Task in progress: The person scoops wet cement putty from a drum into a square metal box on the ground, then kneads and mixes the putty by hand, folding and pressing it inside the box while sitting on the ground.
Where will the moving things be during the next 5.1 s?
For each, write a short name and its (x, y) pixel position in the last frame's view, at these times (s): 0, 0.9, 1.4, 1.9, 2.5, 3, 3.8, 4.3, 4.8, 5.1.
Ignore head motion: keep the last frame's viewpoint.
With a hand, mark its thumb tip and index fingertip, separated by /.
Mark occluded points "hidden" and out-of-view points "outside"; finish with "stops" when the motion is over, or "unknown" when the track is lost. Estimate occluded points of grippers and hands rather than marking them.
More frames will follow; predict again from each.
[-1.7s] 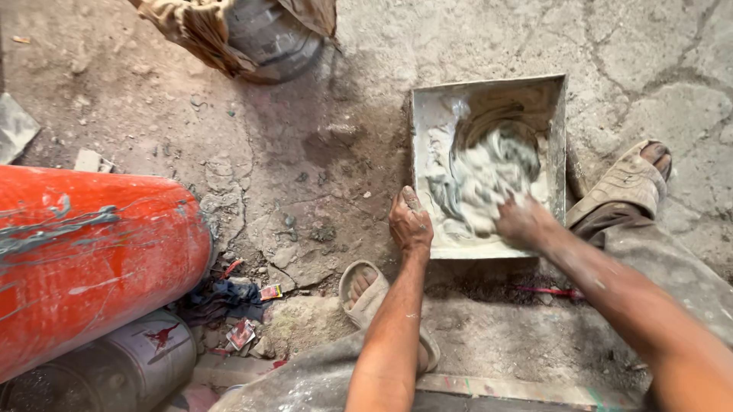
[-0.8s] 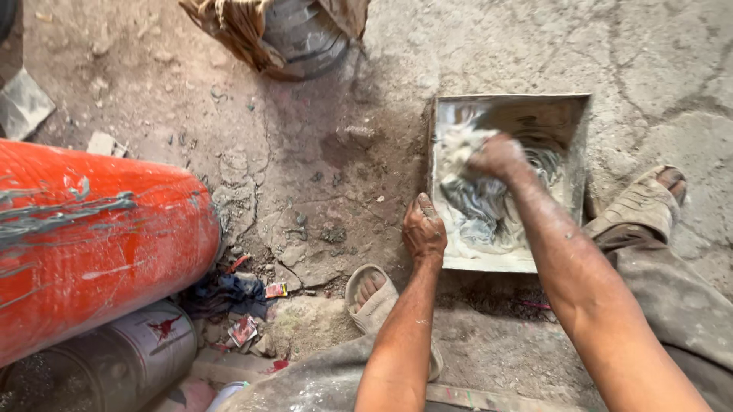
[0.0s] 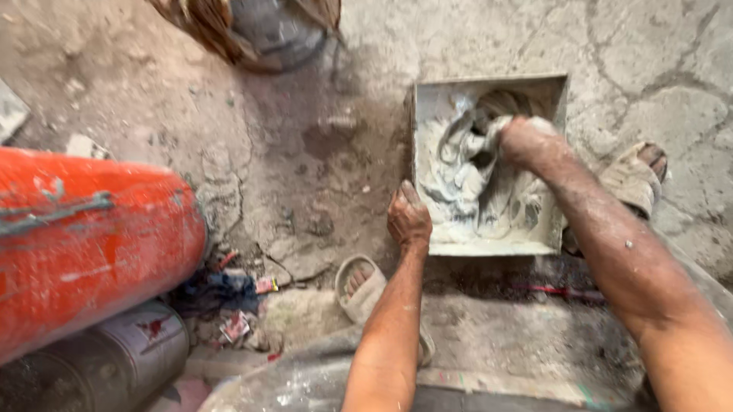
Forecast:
left hand: (406, 180)/(410, 187) (410, 178)/(414, 184) (404, 183)/(408, 189) (388, 193)/(398, 193) (391, 193)/(401, 199) (395, 189)/(406, 198) (399, 191)/(407, 199) (405, 191)/(407, 196) (406, 193)/(402, 189) (398, 172)/(386, 168)
right hand: (492, 145)/(498, 146) (469, 158)/(465, 155) (486, 211)/(511, 220) (423, 206)/(424, 205) (482, 135)/(496, 123) (479, 202)/(477, 199) (477, 173)/(486, 174) (497, 98)/(529, 92) (457, 184)/(476, 177) (460, 142)/(456, 135)

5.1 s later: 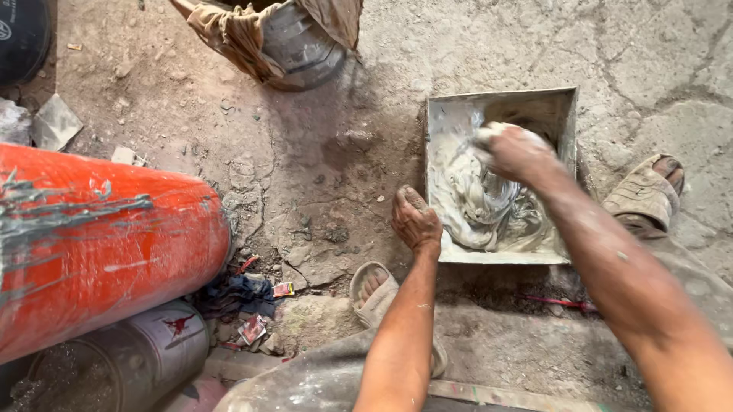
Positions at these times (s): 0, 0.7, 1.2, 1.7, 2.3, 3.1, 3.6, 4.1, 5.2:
grey-white cement putty: (489, 192) (497, 184) (493, 182) (495, 184) (501, 175) (498, 174) (493, 178) stops
left hand: (415, 185)/(403, 182) (413, 192)/(405, 186) (412, 189)/(407, 185) (410, 190)/(408, 188) (404, 191)/(406, 182) (398, 200)/(407, 194) (405, 200)/(407, 196) stops
right hand: (475, 157)/(471, 150) (456, 216)/(483, 211) (487, 186)/(487, 178) (447, 134)/(457, 146) (454, 209)/(465, 211) (464, 240)/(457, 233) (478, 165)/(491, 155) (482, 222)/(504, 229) (460, 174)/(486, 177)

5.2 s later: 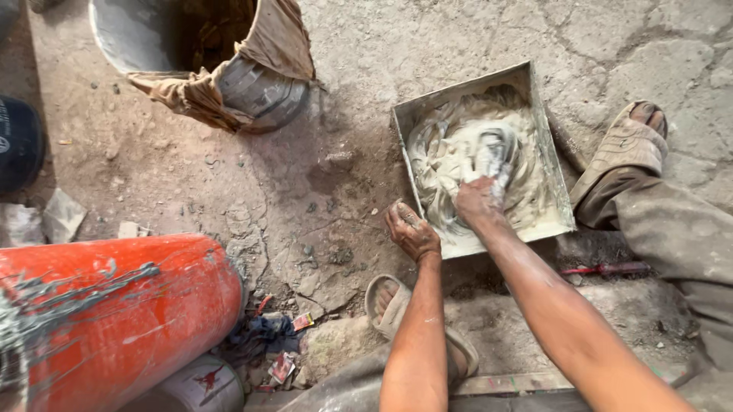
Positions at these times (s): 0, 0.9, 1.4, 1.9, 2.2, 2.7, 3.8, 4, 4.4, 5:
grey-white cement putty: (475, 161) (474, 170) (481, 169) (480, 176) (480, 175) (483, 175) (470, 171) (467, 171) (472, 168) (474, 167)
right hand: (445, 169)/(472, 166) (466, 134)/(471, 128) (491, 197)/(460, 196) (472, 118)/(488, 109) (440, 132)/(459, 126) (508, 213)/(494, 206) (465, 186)/(464, 186) (449, 150)/(452, 144) (503, 187)/(493, 178) (452, 228)/(457, 221)

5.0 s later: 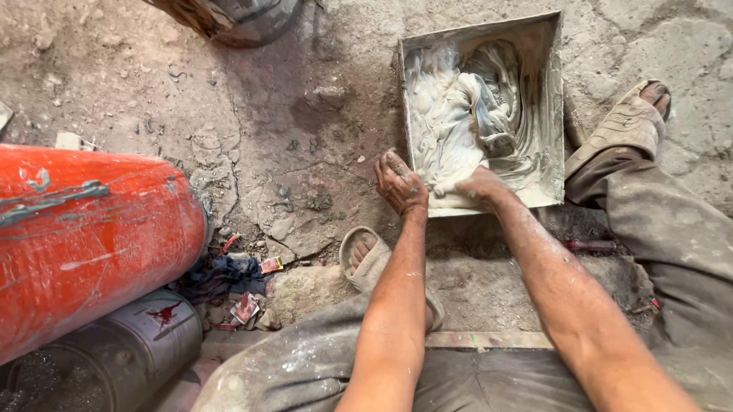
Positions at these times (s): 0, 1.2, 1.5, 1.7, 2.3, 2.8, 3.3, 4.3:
left hand: (389, 154)/(390, 150) (393, 154)/(392, 153) (394, 152)/(395, 152) (392, 158)/(394, 155) (393, 158)/(396, 153) (398, 146)/(403, 150) (367, 162)/(390, 149) (391, 153)/(399, 159)
right hand: (439, 187)/(444, 181) (462, 132)/(473, 121) (460, 110)/(475, 108) (417, 89)/(431, 86) (494, 169)/(501, 147) (464, 155)/(501, 150) (435, 182)/(420, 175) (462, 136)/(472, 136)

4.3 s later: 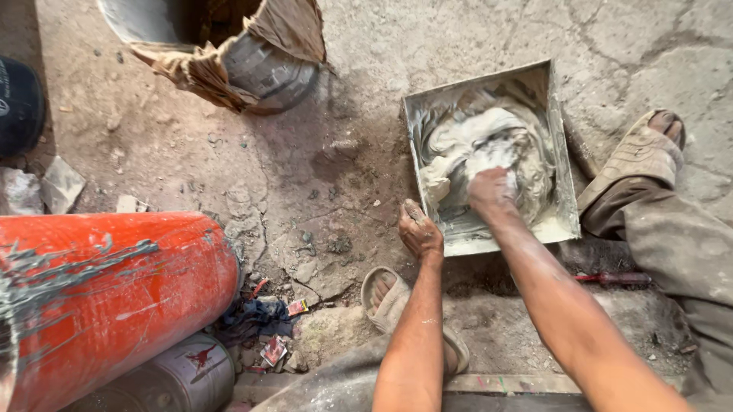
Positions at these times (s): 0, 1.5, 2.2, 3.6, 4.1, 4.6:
grey-white cement putty: (484, 164) (483, 161) (474, 163) (473, 163) (475, 167) (467, 174)
right hand: (475, 175)/(485, 174) (507, 178)/(511, 183) (468, 135)/(472, 128) (483, 127)/(485, 117) (521, 124)/(508, 127) (545, 78)/(522, 68)

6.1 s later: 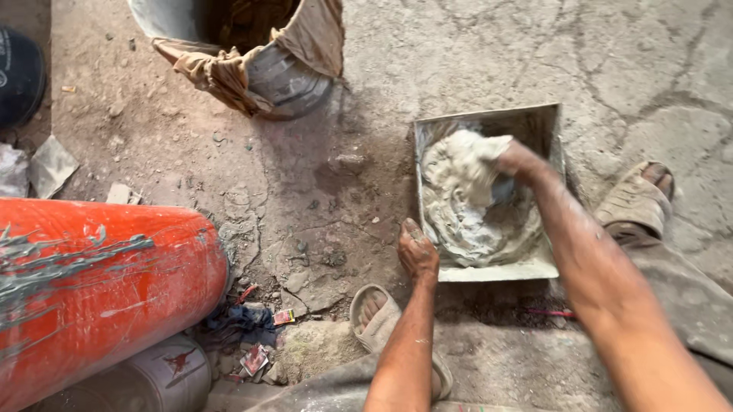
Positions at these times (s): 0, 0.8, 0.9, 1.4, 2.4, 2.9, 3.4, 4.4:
right hand: (461, 156)/(454, 153) (497, 141)/(510, 141) (487, 126)/(511, 133) (443, 176)/(447, 165) (485, 196)/(470, 187) (452, 198)/(441, 178) (451, 202)/(449, 181) (414, 142)/(428, 144)

